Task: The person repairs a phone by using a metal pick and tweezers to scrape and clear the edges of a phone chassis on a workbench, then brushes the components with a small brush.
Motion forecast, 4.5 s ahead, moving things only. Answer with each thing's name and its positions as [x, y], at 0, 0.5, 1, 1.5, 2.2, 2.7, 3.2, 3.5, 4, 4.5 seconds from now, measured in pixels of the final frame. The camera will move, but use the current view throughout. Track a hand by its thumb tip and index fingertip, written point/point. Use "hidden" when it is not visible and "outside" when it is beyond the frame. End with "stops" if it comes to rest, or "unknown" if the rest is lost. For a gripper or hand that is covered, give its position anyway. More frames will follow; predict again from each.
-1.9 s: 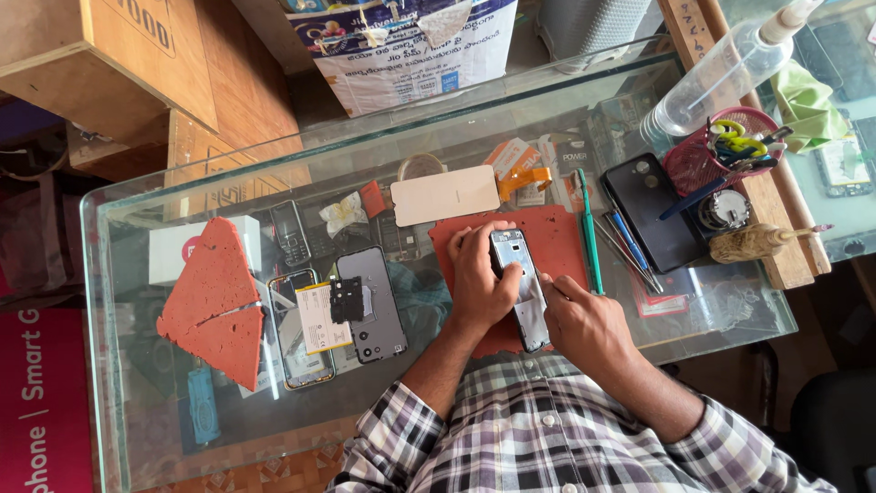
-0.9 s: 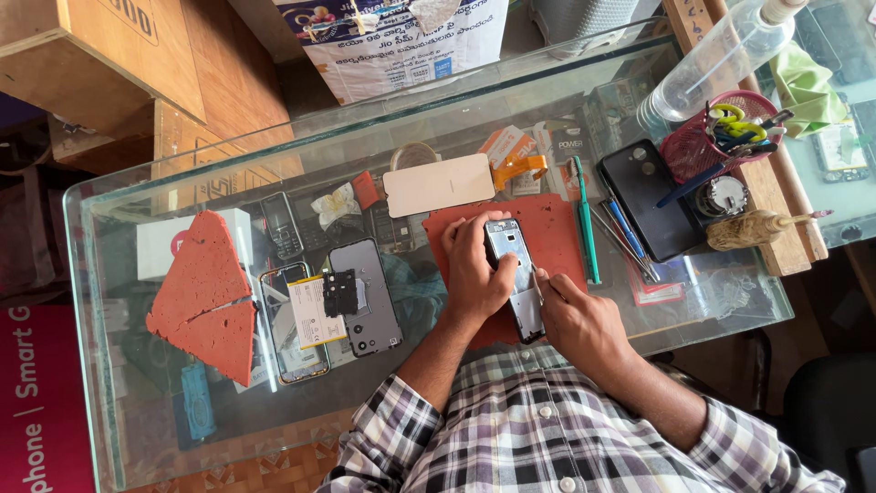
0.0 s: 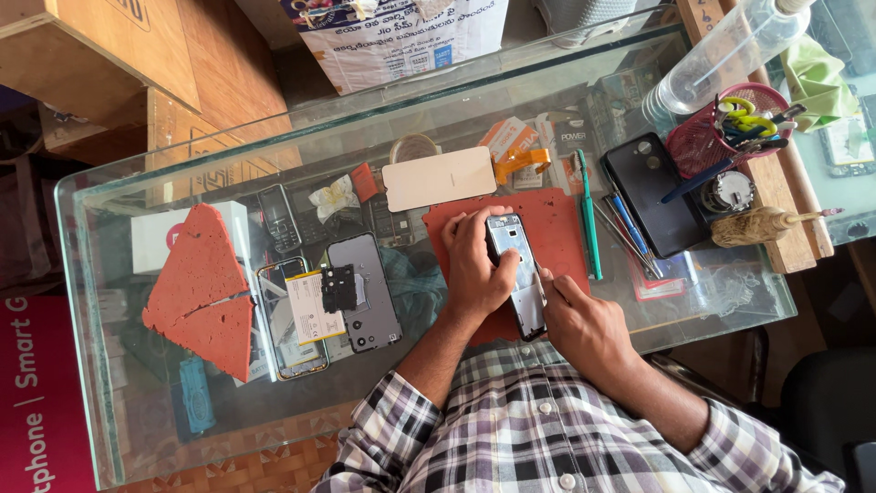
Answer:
metal tweezers: [554, 288] [553, 284] [552, 282] [551, 281] [550, 280] [550, 280] [549, 278] [549, 276] [551, 268] [552, 268]
right hand: [552, 309]/[543, 270] [551, 302]/[542, 265] [551, 301]/[542, 265] [548, 296]/[540, 262] [544, 294]/[538, 260] [544, 296]/[538, 260] [544, 290]/[536, 257] [541, 287]/[534, 258] stops

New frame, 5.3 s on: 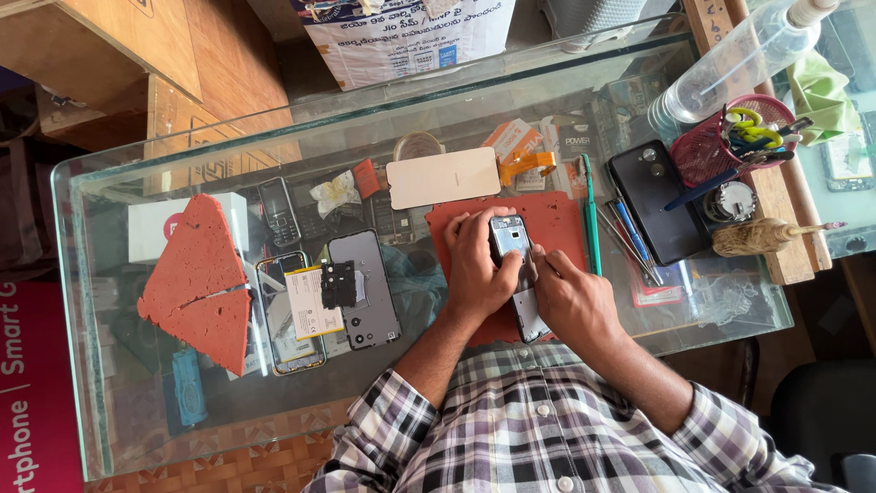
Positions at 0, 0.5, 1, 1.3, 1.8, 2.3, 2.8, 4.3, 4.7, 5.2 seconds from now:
metal tweezers: [550, 266] [548, 264] [548, 264] [558, 268] [573, 281] [571, 282] [563, 284] [577, 257] stops
right hand: [541, 277]/[535, 249] [541, 277]/[533, 246] [540, 275]/[532, 242] [557, 276]/[544, 241] [554, 266]/[547, 245] [547, 262]/[551, 250] [540, 265]/[544, 256] [544, 246]/[544, 231] [546, 242]/[544, 234] [549, 242]/[550, 237]

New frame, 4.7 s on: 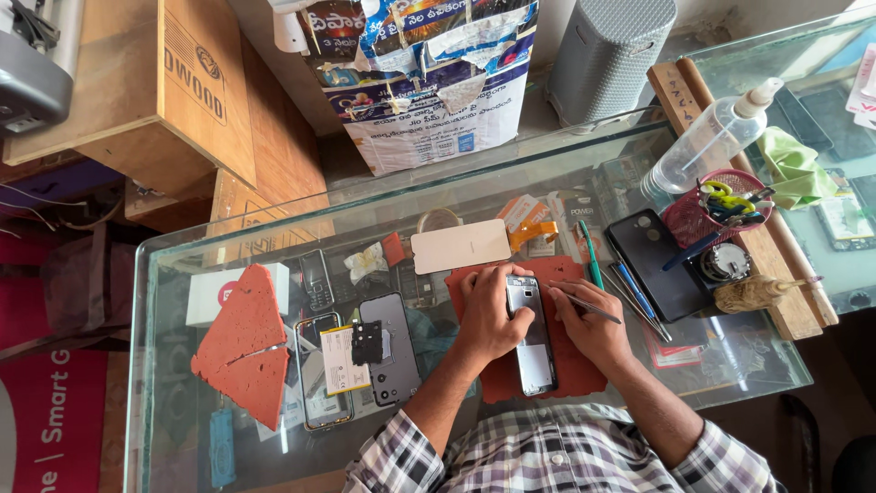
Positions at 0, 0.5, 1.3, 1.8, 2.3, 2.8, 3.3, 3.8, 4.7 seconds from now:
metal tweezers: [587, 305] [590, 308] [601, 350] [612, 397] [619, 383] [611, 380] [604, 376] [612, 400] [610, 400]
right hand: [554, 294]/[553, 286] [556, 294]/[557, 290] [564, 336]/[565, 329] [579, 383]/[580, 375] [583, 371]/[582, 352] [583, 363]/[579, 352] [578, 358]/[574, 347] [581, 379]/[587, 380] [583, 382]/[584, 372]

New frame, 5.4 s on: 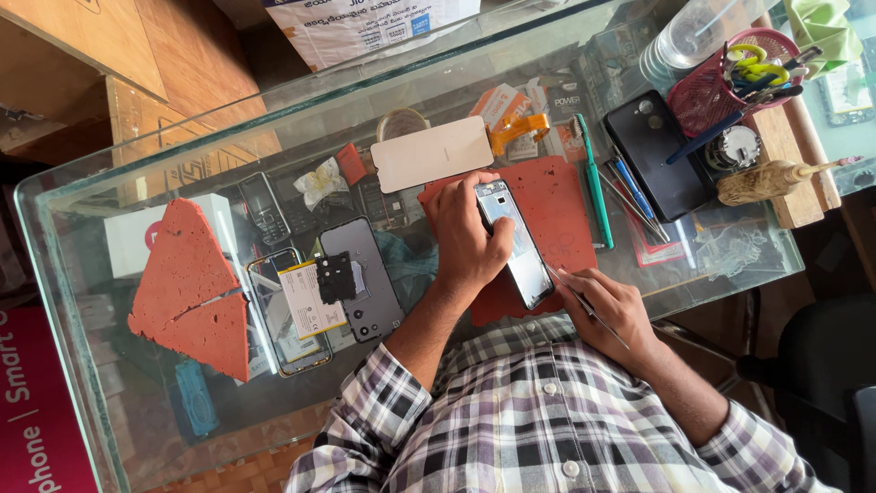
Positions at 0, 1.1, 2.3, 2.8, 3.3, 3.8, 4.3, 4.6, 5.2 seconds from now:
metal tweezers: [589, 307] [586, 241] [603, 271] [601, 285] [598, 283] [598, 285] [604, 264] [608, 275] [622, 303]
right hand: [562, 292]/[561, 274] [563, 243]/[560, 242] [571, 252]/[569, 254] [570, 268]/[564, 262] [566, 267]/[557, 256] [566, 268]/[558, 258] [573, 255]/[568, 267] [578, 267]/[573, 281] [586, 294]/[577, 301]

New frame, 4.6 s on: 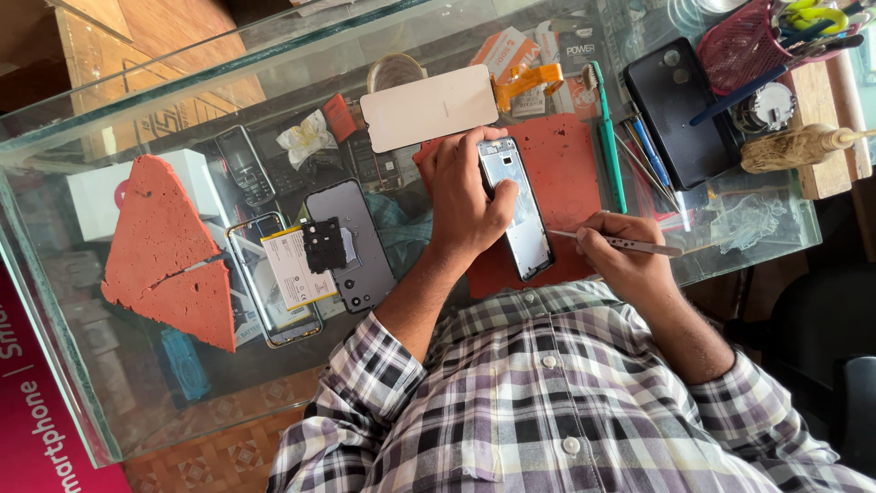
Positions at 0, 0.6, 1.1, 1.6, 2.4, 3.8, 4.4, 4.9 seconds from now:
metal tweezers: [616, 241] [628, 270] [609, 228] [590, 155] [594, 135] [593, 141] [591, 151] [585, 165]
right hand: [584, 232]/[577, 246] [590, 260]/[580, 267] [577, 222]/[565, 217] [560, 158]/[557, 152] [560, 138]/[566, 135] [560, 143]/[565, 139] [551, 153]/[556, 149] [549, 162]/[555, 155]

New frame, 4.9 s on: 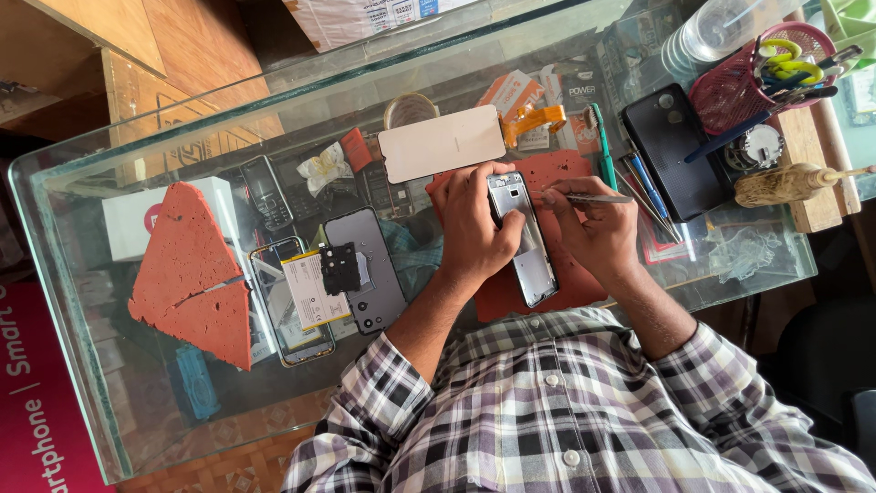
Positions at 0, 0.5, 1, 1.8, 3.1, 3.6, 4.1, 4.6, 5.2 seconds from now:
silver phone chassis: [523, 238] [523, 238] [523, 238] [520, 239] [502, 222] [501, 222] [491, 244] stops
metal tweezers: [584, 197] [587, 213] [602, 239] [621, 293] [616, 280] [591, 255] [584, 266] [580, 265] [575, 267]
left hand: [510, 214]/[506, 169] [510, 214]/[505, 169] [509, 213]/[506, 169] [506, 212]/[503, 169] [508, 225]/[477, 165] [553, 242]/[503, 177] [524, 277]/[488, 210] [522, 276]/[476, 221] [525, 273]/[478, 216]
right hand: [551, 194]/[557, 188] [555, 210]/[559, 200] [570, 237]/[572, 228] [589, 291]/[591, 284] [594, 263]/[596, 253] [566, 241]/[574, 237] [561, 245]/[566, 241] [558, 245]/[564, 244] [553, 247]/[559, 242]

